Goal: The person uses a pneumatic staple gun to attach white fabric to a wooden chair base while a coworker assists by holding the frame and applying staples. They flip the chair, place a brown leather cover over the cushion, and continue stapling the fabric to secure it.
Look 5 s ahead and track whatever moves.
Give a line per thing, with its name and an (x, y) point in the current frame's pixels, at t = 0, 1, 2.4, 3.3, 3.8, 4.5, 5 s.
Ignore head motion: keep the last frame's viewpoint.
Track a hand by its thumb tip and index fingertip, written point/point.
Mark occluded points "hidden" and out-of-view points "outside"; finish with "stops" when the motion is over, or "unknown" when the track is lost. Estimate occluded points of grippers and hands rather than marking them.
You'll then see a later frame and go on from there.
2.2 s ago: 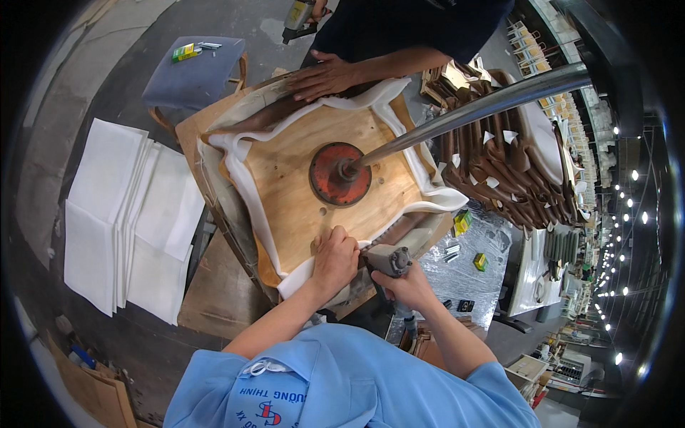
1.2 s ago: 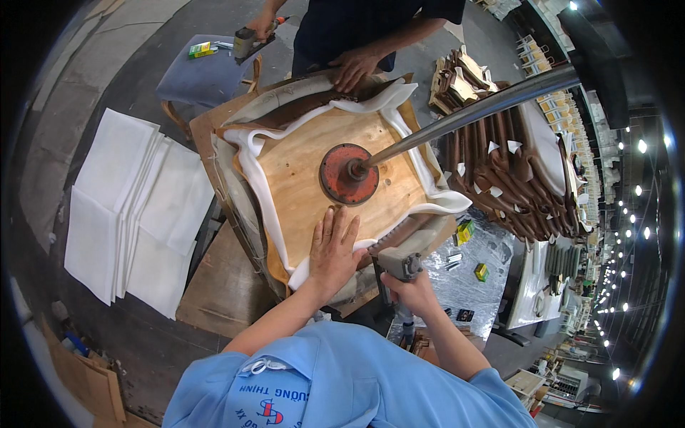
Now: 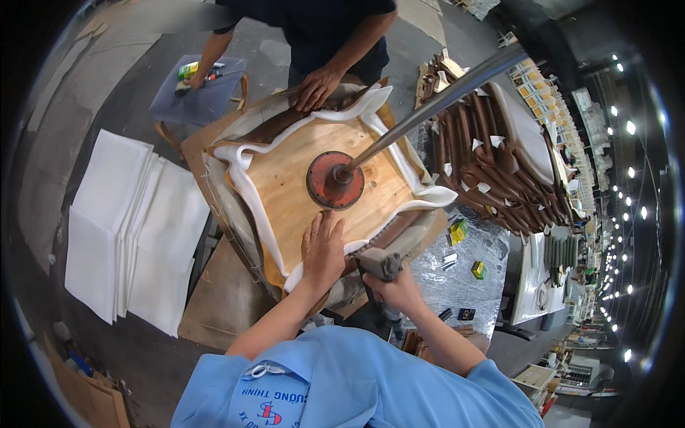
grey pneumatic staple gun: (380, 264) (378, 268) (381, 260) (406, 309) (401, 281) (416, 290) (407, 290)
plywood chair seat with white padding and brown leather cover: (326, 190) (345, 201) (350, 202) (349, 217) (341, 193) (346, 189) (344, 188)
padded seat mold on wooden turntable: (227, 214) (243, 235) (251, 251) (254, 236) (246, 187) (250, 170) (250, 170)
left hand: (344, 242)/(342, 219) (333, 307)/(326, 309) (332, 307)/(328, 306) (352, 307)/(353, 295) (305, 275)/(308, 256) (363, 272)/(366, 263) (377, 267)/(371, 262)
right hand: (364, 278)/(367, 259) (363, 280)/(373, 254) (369, 275)/(377, 248) (397, 326)/(394, 298) (386, 294)/(393, 267) (398, 298)/(415, 272) (393, 297)/(405, 274)

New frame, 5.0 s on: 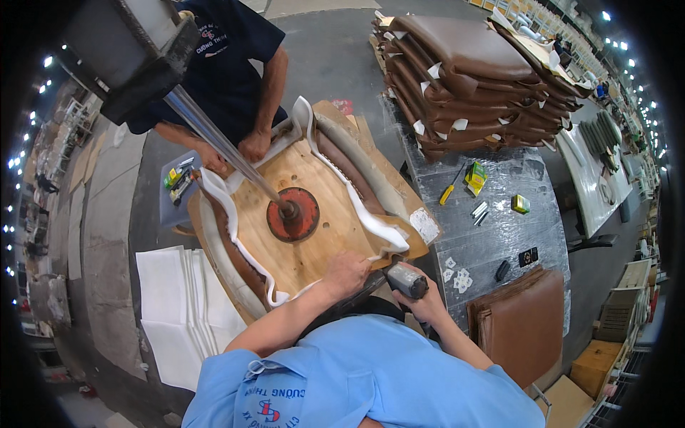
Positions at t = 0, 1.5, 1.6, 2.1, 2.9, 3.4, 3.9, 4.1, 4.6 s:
grey pneumatic staple gun: (407, 280) (400, 291) (401, 291) (405, 276) (408, 267) (409, 262) (390, 237) (383, 235) (381, 235)
left hand: (371, 269)/(364, 267) (392, 239)/(392, 244) (382, 239)/(380, 243) (363, 264)/(358, 260) (374, 261)/(364, 257) (370, 255)/(364, 255) (366, 247)/(362, 249) stops
right hand: (392, 294)/(400, 264) (383, 298)/(394, 272) (383, 298)/(394, 271) (389, 283)/(399, 256) (394, 279)/(403, 251) (397, 278)/(402, 252) (377, 253)/(384, 248) (373, 250)/(380, 247) (370, 250)/(377, 246)

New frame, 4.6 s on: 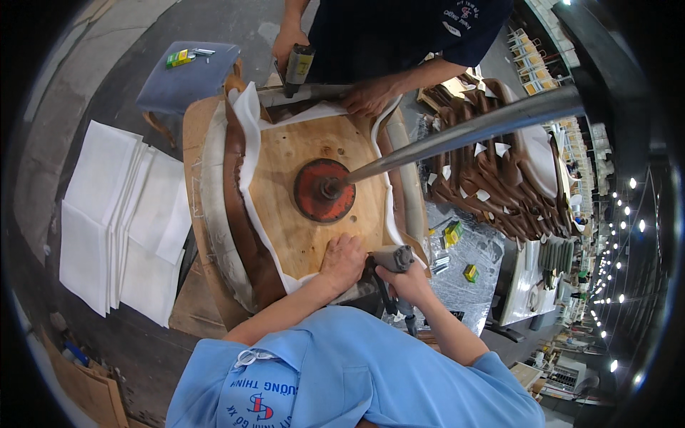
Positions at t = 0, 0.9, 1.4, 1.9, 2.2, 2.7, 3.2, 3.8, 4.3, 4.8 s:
grey pneumatic staple gun: (393, 260) (380, 288) (380, 287) (369, 296) (344, 292) (339, 285) (361, 302) (396, 273) (390, 261) (387, 265)
padded seat mold on wooden turntable: (215, 205) (210, 195) (211, 189) (211, 189) (211, 189) (211, 189) (212, 197) (210, 189) stops
left hand: (365, 258)/(360, 258) (296, 286)/(296, 276) (307, 288)/(298, 281) (309, 279)/(303, 279) (312, 278)/(307, 278) (313, 278)/(309, 279) (318, 271)/(311, 264) (363, 263)/(356, 254) stops
right hand: (378, 269)/(381, 266) (363, 295)/(378, 274) (363, 294)/(377, 277) (350, 305)/(357, 292) (325, 300)/(331, 299) (319, 294)/(328, 296) (342, 303)/(347, 295) (379, 277)/(381, 273) (375, 269)/(381, 272) (372, 275)/(379, 272)

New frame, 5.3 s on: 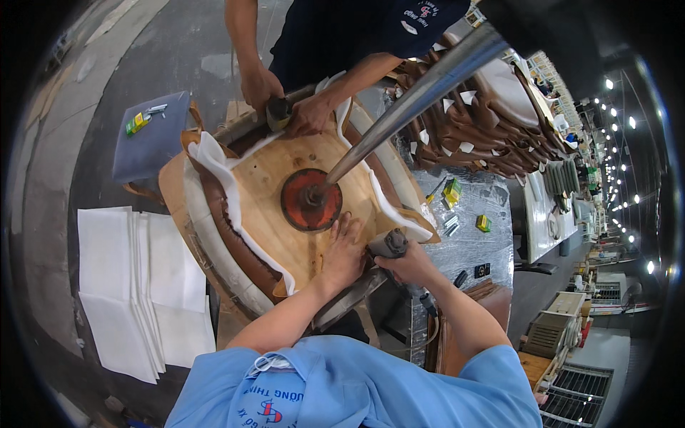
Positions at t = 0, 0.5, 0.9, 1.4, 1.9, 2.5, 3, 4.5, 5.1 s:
grey pneumatic staple gun: (387, 246) (388, 252) (386, 247) (385, 254) (387, 255) (377, 255) (377, 262) (377, 270) (367, 273)
left hand: (365, 252)/(364, 246) (363, 256)/(361, 252) (363, 260)/(358, 252) (359, 258)/(355, 257) (356, 264)/(352, 258) (355, 263)/(347, 258) (351, 267)/(346, 260) (337, 284)/(316, 249) (344, 276)/(318, 235)
right hand: (378, 261)/(385, 257) (377, 267)/(382, 260) (375, 261)/(380, 254) (373, 269)/(378, 261) (374, 271)/(378, 262) (368, 271)/(371, 260) (366, 279)/(368, 271) (360, 283)/(364, 277) (354, 286)/(360, 282)

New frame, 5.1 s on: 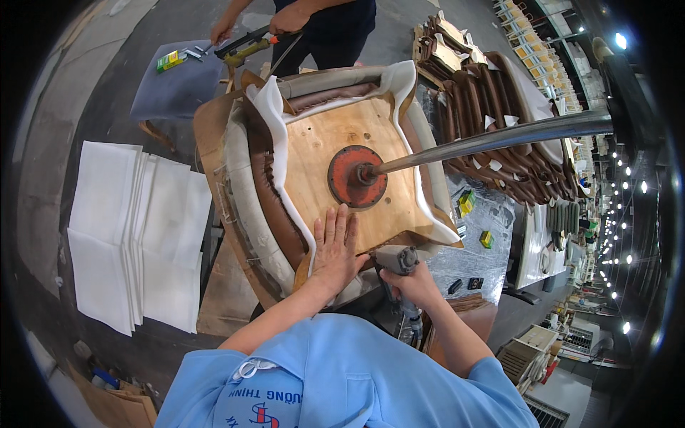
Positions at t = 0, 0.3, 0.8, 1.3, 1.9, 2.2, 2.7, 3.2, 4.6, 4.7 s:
grey pneumatic staple gun: (395, 260) (393, 259) (390, 262) (421, 291) (408, 319) (426, 304) (439, 276) (435, 269) hidden hidden
padded seat mold on wooden turntable: (242, 193) (242, 193) (242, 193) (242, 193) (248, 196) (251, 203) (279, 190) (285, 212) (244, 205) (243, 204)
left hand: (366, 258)/(353, 213) (363, 254)/(354, 214) (361, 252)/(354, 213) (350, 243)/(354, 220) (367, 292)/(382, 262) (358, 286)/(369, 257) (352, 290)/(368, 259) (354, 291)/(366, 260) (268, 240)/(259, 229) (272, 233)/(259, 219)
right hand: (381, 271)/(384, 268) (380, 271)/(383, 268) (376, 272)/(379, 268) (400, 294)/(406, 283) (395, 318)/(403, 314) (415, 299)/(417, 298) (438, 264)/(436, 269) (436, 255)/(432, 256) (406, 223)/(417, 215) (406, 222)/(417, 215)

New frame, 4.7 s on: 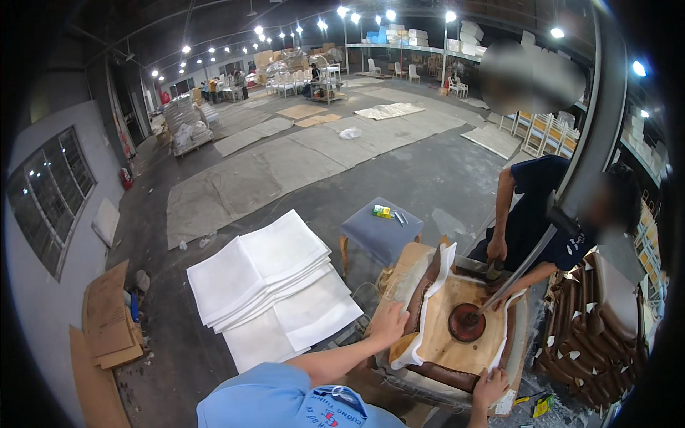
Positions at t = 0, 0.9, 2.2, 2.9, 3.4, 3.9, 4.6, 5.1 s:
left hand: (410, 312)/(406, 306) (418, 319)/(415, 309) (407, 319)/(405, 310) (404, 317)/(402, 307) (406, 312)/(404, 302) (396, 298)/(396, 294) (396, 299)/(397, 293) (399, 312)/(405, 299)
right hand: (486, 369)/(495, 368) (425, 422)/(431, 409) (499, 373)/(515, 371) (497, 372)/(511, 370) (504, 376)/(508, 374) (507, 380)/(505, 377) (512, 375)/(506, 373) (511, 376)/(502, 380)

